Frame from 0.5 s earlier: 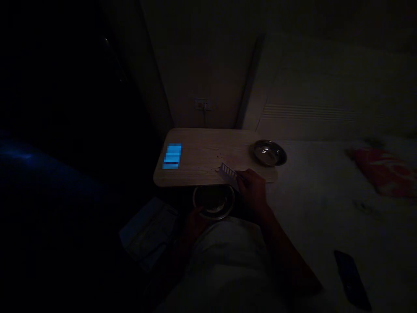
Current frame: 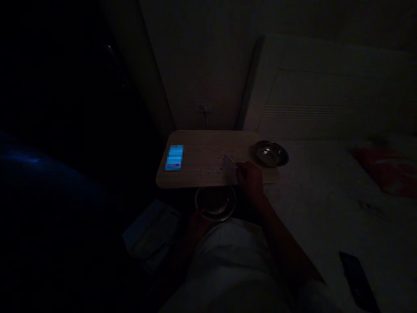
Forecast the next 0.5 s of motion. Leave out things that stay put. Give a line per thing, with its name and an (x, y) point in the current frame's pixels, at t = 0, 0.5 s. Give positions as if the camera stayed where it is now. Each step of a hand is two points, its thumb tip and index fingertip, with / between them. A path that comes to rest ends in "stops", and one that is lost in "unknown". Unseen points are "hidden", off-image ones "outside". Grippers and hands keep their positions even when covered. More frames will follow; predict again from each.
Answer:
small ridged plastic scraper: (229, 163) (231, 151)
right hand: (238, 169)/(233, 165) (240, 155)/(236, 151)

